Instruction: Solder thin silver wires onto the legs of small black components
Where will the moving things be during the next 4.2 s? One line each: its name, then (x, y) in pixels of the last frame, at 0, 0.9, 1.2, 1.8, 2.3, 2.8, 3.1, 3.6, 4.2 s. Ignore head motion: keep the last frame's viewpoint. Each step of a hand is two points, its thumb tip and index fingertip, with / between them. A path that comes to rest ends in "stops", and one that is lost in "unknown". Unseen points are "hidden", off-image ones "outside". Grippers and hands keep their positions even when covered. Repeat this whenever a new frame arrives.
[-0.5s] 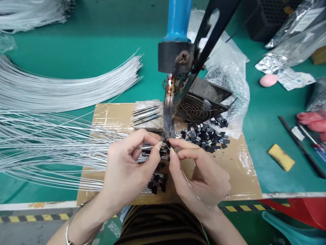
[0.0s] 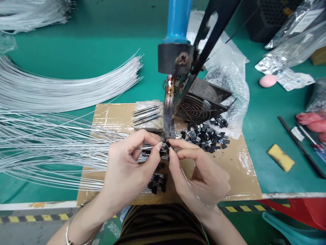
thin solder wire: (189, 182) (233, 170) (253, 170) (249, 169) (249, 169) (247, 170) stops
black component with silver wires attached: (165, 145) (169, 160) stops
thin silver wires: hidden hidden hidden hidden (70, 109) (56, 111) (47, 106) (65, 105) (49, 100)
left hand: (160, 146)/(162, 150) (145, 150)/(152, 149) (115, 106)/(114, 106) (107, 94)/(107, 94) (107, 101)/(105, 98) (88, 107)/(92, 105) (81, 97)/(83, 99) (108, 94)/(107, 94) (98, 83)/(98, 86)
right hand: (174, 154)/(174, 159) (214, 144)/(219, 151) (238, 142)/(242, 150) (235, 142)/(237, 149) (230, 142)/(234, 149) (226, 141)/(232, 149) stops

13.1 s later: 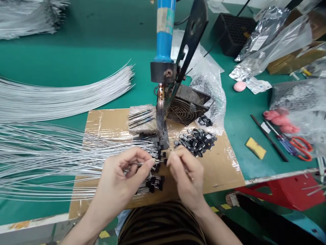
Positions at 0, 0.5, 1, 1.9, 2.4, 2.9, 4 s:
thin solder wire: (185, 170) (184, 163) (185, 171) (194, 163) (187, 173) stops
right hand: (173, 155)/(171, 169) (175, 153)/(163, 157) (160, 157)/(154, 155) (174, 152)/(169, 153) (162, 159)/(157, 157) (161, 160)/(156, 159) (163, 159)/(158, 163)

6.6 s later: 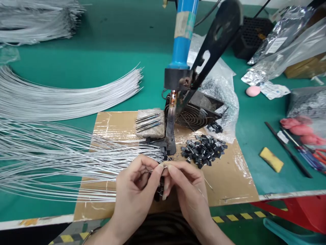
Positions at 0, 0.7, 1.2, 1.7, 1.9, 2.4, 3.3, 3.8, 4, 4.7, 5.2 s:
thin solder wire: (195, 184) (195, 183) (195, 184) (198, 182) (200, 181) (200, 181) (211, 179) (217, 172) (216, 174) (202, 181) (201, 181)
thin silver wires: (113, 171) (113, 170) (113, 172) (114, 173) (114, 174) (115, 172) (115, 169) (115, 167) stops
small black component: hidden hidden hidden hidden hidden hidden (185, 149) (188, 149) (184, 154) (169, 167) (167, 167)
left hand: (161, 165)/(161, 173) (159, 166)/(160, 170) (158, 168)/(160, 172) (159, 172)/(161, 175) (159, 173)/(162, 176) (159, 170)/(160, 172) (157, 166)/(159, 166) (158, 166)/(160, 167) (157, 165)/(159, 168) (162, 167)/(165, 172) (162, 168)/(165, 171)
right hand: (170, 168)/(163, 168) (167, 168)/(164, 168) (168, 170)/(164, 169) (171, 170)/(168, 175) (171, 171)/(169, 178) (173, 169)/(168, 173) (184, 152)/(182, 149) (186, 150)/(189, 150) (187, 154)/(189, 153) (173, 165)/(170, 163) (172, 164)/(169, 164)

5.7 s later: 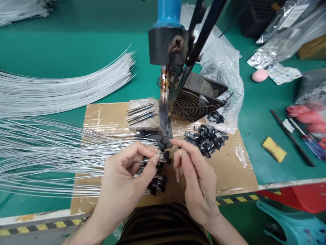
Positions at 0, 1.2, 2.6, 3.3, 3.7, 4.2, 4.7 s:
thin solder wire: (198, 180) (195, 167) (196, 170) (194, 173) stops
thin silver wires: (106, 159) (106, 146) (103, 147) stops
small black component: (160, 155) (161, 139) (162, 140) stops
left hand: (158, 157)/(159, 162) (156, 142)/(156, 146) stops
right hand: (182, 156)/(171, 143) (175, 151)/(179, 160) (175, 154)/(180, 164) (173, 155)/(179, 164) (173, 154)/(177, 163) stops

